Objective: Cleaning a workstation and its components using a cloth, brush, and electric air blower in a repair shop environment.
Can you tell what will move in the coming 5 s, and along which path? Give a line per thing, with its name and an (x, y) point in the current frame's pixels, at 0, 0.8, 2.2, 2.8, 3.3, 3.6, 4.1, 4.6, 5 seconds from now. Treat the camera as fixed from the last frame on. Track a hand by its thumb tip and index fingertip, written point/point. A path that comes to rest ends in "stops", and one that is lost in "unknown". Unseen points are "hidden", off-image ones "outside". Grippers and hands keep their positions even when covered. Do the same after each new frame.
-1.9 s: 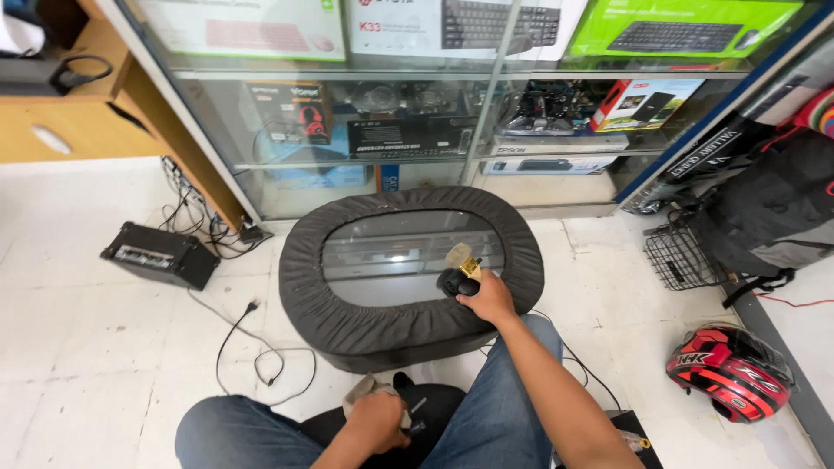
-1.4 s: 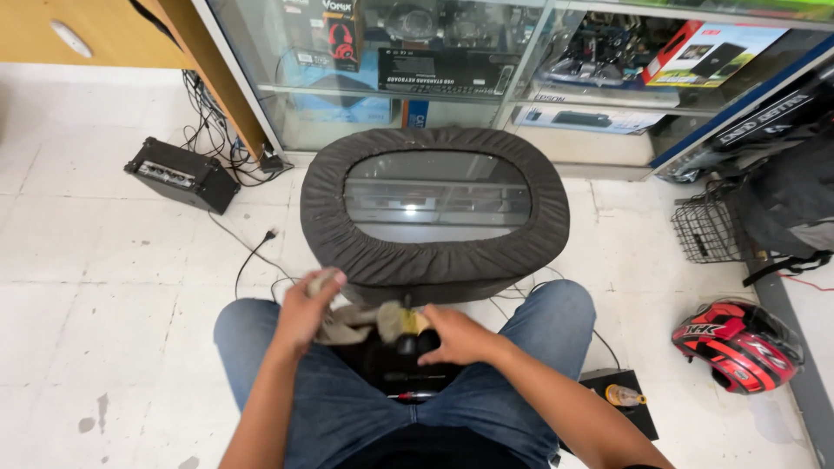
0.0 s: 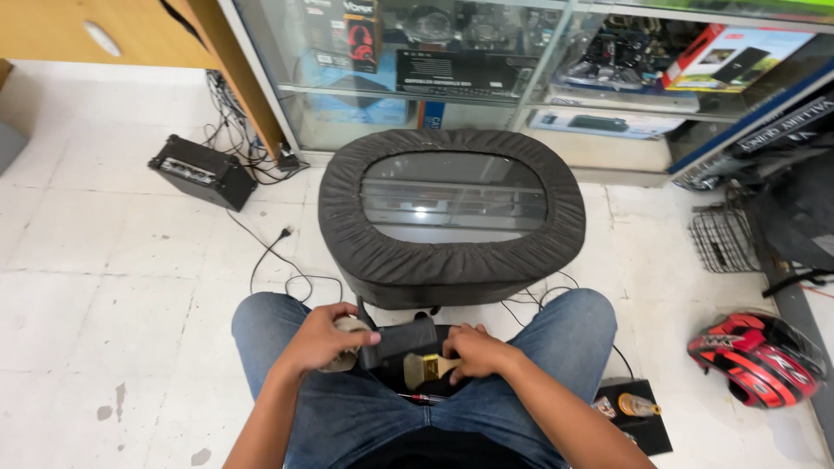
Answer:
beige cleaning cloth: (341, 349) (352, 294) (300, 280) (308, 280) (310, 278) (323, 277) (353, 260) (375, 246) (391, 255)
black handheld electric air blower: (401, 343) (466, 314) (485, 296) (486, 223) (422, 193) (430, 196) (524, 243) (525, 210) (506, 202)
small black blower nozzle: (362, 313) hidden hidden hidden hidden hidden hidden hidden (485, 177)
left hand: (380, 337)/(364, 325) (321, 239)/(337, 249) (244, 248)/(266, 255) (258, 247)/(278, 253) (254, 252)/(269, 259) (299, 235)/(303, 244) (392, 238)/(375, 233) (391, 253)/(374, 239) (403, 261)/(396, 232)
right hand: (452, 385)/(448, 360) (473, 306)/(450, 297) (496, 287)/(468, 279) (484, 213)/(476, 214) (415, 192)/(416, 196) (422, 190)/(425, 192) (518, 257)/(530, 241) (510, 212)/(515, 218) (505, 188)/(495, 195)

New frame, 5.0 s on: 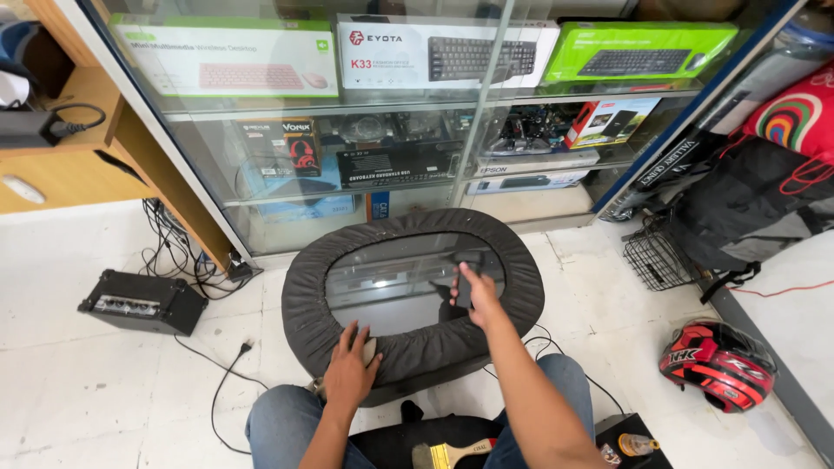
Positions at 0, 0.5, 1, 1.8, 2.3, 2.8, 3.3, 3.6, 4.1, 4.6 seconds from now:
beige cleaning cloth: (366, 352) (351, 371) (358, 385) (349, 404) (355, 391) (300, 460) (329, 432) (325, 439) (326, 414) (300, 377)
black handheld electric air blower: (465, 276) (423, 317) (413, 326) (419, 342) (428, 337) (404, 339) (387, 340) (401, 335) (361, 326) (345, 300)
small black blower nozzle: (440, 257) (393, 307) (381, 319) (388, 336) (392, 327) (366, 331) (354, 330) (369, 320) hidden hidden
left hand: (379, 355)/(367, 328) (362, 370)/(349, 362) (360, 383)/(348, 375) (325, 327)/(325, 324) (338, 331)/(346, 334) (328, 387)/(330, 390) (353, 369)/(330, 388) (354, 374)/(334, 389) (340, 357)/(325, 367) (338, 360)/(327, 368)
right hand: (461, 264)/(454, 271) (420, 298)/(411, 319) (422, 310)/(403, 326) (426, 324)/(409, 345) (441, 323)/(411, 334) (416, 323)/(388, 337) (399, 333)/(375, 337) (410, 329)/(391, 333) (353, 331)/(353, 335) (336, 300)/(339, 311)

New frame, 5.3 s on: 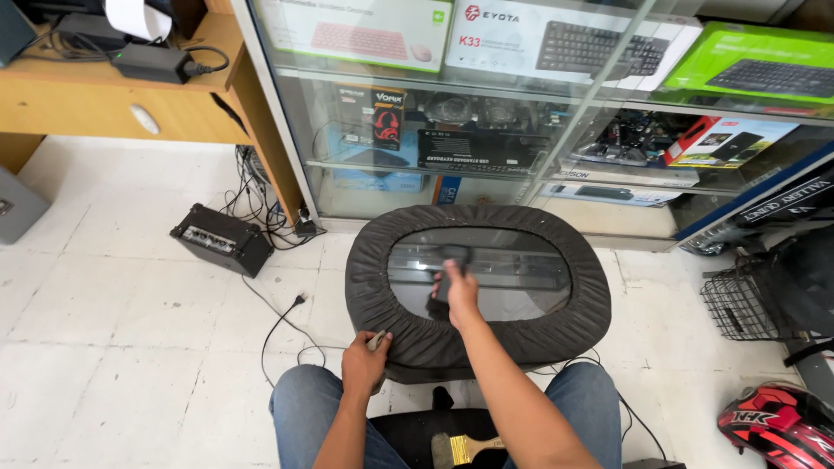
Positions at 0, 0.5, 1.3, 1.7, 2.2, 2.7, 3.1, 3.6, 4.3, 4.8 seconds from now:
beige cleaning cloth: (375, 343) (379, 373) (315, 285) (346, 268) (377, 452) (430, 446) stops
paintbrush with red-tipped wooden handle: (461, 449) (461, 449) (461, 449) (461, 449) (461, 449) (491, 415) (479, 331) (386, 309) (391, 225) (381, 202)
black handheld electric air blower: (451, 271) (499, 257) (510, 294) (516, 323) (538, 326) (555, 343) (544, 339) (469, 355) (476, 315) (532, 301)
small black blower nozzle: hidden hidden (483, 270) (488, 294) (514, 291) (528, 306) (511, 308) (483, 301) (445, 291) (508, 277)
left hand: (389, 334)/(380, 343) (388, 336)/(380, 346) (319, 246)/(319, 243) (312, 286)/(342, 278) outside/(417, 453) (487, 434)/(479, 418) (480, 328)/(472, 327) (380, 306)/(379, 303) (388, 221)/(382, 215) (385, 202)/(380, 198)
right hand: (447, 261)/(445, 266) (505, 246)/(500, 254) (508, 288)/(497, 289) (522, 316)/(504, 315) (541, 320)/(525, 318) (555, 336)/(542, 335) (541, 336)/(531, 333) (457, 358)/(461, 355) (465, 313)/(464, 310) (519, 302)/(519, 303)

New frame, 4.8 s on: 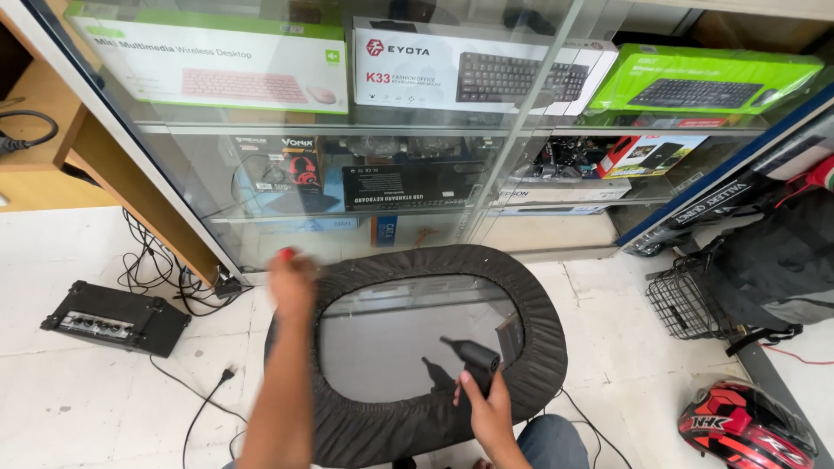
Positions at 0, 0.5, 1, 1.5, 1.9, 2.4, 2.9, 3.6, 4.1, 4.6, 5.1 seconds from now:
paintbrush with red-tipped wooden handle: (298, 263) (323, 270) (446, 282) (467, 238) (539, 309) (502, 349) (378, 303) (304, 393) (453, 414) (262, 404) (352, 344)
black handheld electric air blower: (478, 366) (431, 325) (502, 328) (584, 349) (618, 367) (575, 378) (551, 384) (530, 427) (523, 453) (409, 411) (382, 389)
small black blower nozzle: (448, 341) (397, 303) (472, 303) hidden hidden hidden (582, 340) stops
left hand: (302, 264)/(297, 259) (318, 264)/(311, 261) (445, 281)/(442, 277) (476, 240)/(465, 241) (530, 305)/(533, 300) (491, 337)/(497, 334) (384, 307)/(384, 304) (313, 393)/(306, 391) (446, 416)/(444, 411) (253, 408)/(244, 405) (344, 344)/(342, 341)
right hand: (464, 371)/(464, 369) (422, 331)/(424, 324) (495, 325)/(493, 326) (575, 345)/(571, 349) (605, 359)/(603, 364) (574, 369)/(569, 377) (532, 379)/(530, 383) (522, 415)/(523, 414) (518, 451)/(524, 450) (402, 418)/(407, 413) (386, 392)/(376, 378)

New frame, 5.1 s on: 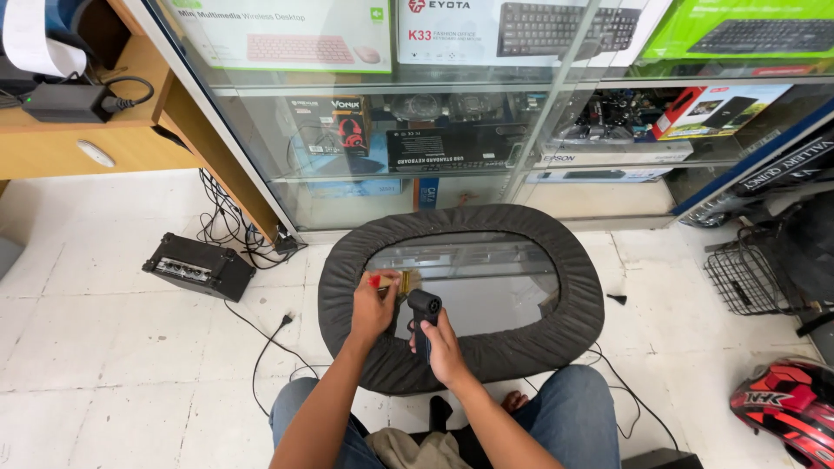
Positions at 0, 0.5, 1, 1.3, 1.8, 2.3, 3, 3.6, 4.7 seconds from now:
beige cleaning cloth: (420, 451) (420, 451) (420, 451) (420, 451) (420, 451) (441, 464) (386, 377) (392, 343) (370, 242)
paintbrush with red-tipped wooden handle: (397, 281) (357, 273) (507, 297) (402, 253) (482, 428) (470, 412) stops
black handheld electric air blower: (424, 319) (416, 308) (516, 334) (563, 360) (557, 375) (550, 406) (532, 382) (530, 347) (536, 318)
left hand: (390, 279)/(389, 276) (362, 277)/(361, 272) (502, 305)/(513, 293) (416, 251)/(410, 249) (499, 422)/(485, 406) (488, 445)/(479, 440) (387, 389)/(378, 374) (406, 343)/(390, 338) (379, 256)/(360, 237)
right hand: (426, 321)/(418, 310) (418, 313)/(409, 298) (524, 337)/(512, 325) (575, 359)/(557, 346) (573, 375)/(548, 361) (562, 402)/(541, 383) (545, 379)/(521, 370) (541, 347)/(519, 334) (549, 317)/(524, 306)

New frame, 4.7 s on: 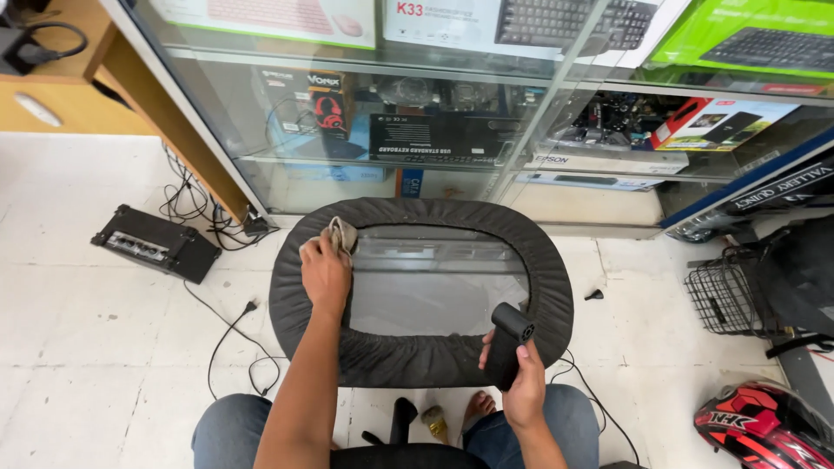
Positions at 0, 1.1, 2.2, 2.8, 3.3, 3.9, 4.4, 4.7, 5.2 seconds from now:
beige cleaning cloth: (340, 238) (525, 291) (514, 232) (296, 244) (250, 282) (383, 394) (352, 346) (450, 346) (355, 351)
black handheld electric air blower: (507, 344) (544, 324) (580, 344) (557, 334) (510, 311) (451, 332) (485, 342) (502, 422) (504, 434)
left hand: (348, 254)/(328, 233) (510, 316)/(514, 303) (484, 222)/(483, 216) (283, 248)/(263, 249) (250, 286)/(241, 280) (380, 376)/(378, 369) (384, 360)/(367, 352) (475, 367)/(462, 358) (362, 373)/(346, 367)
right hand: (521, 345)/(496, 329) (555, 329)/(531, 315) (590, 353)/(575, 335) (567, 341)/(554, 326) (520, 320)/(509, 306) (465, 329)/(447, 312) (498, 338)/(471, 342) (516, 413)/(492, 414) (515, 439)/(491, 431)

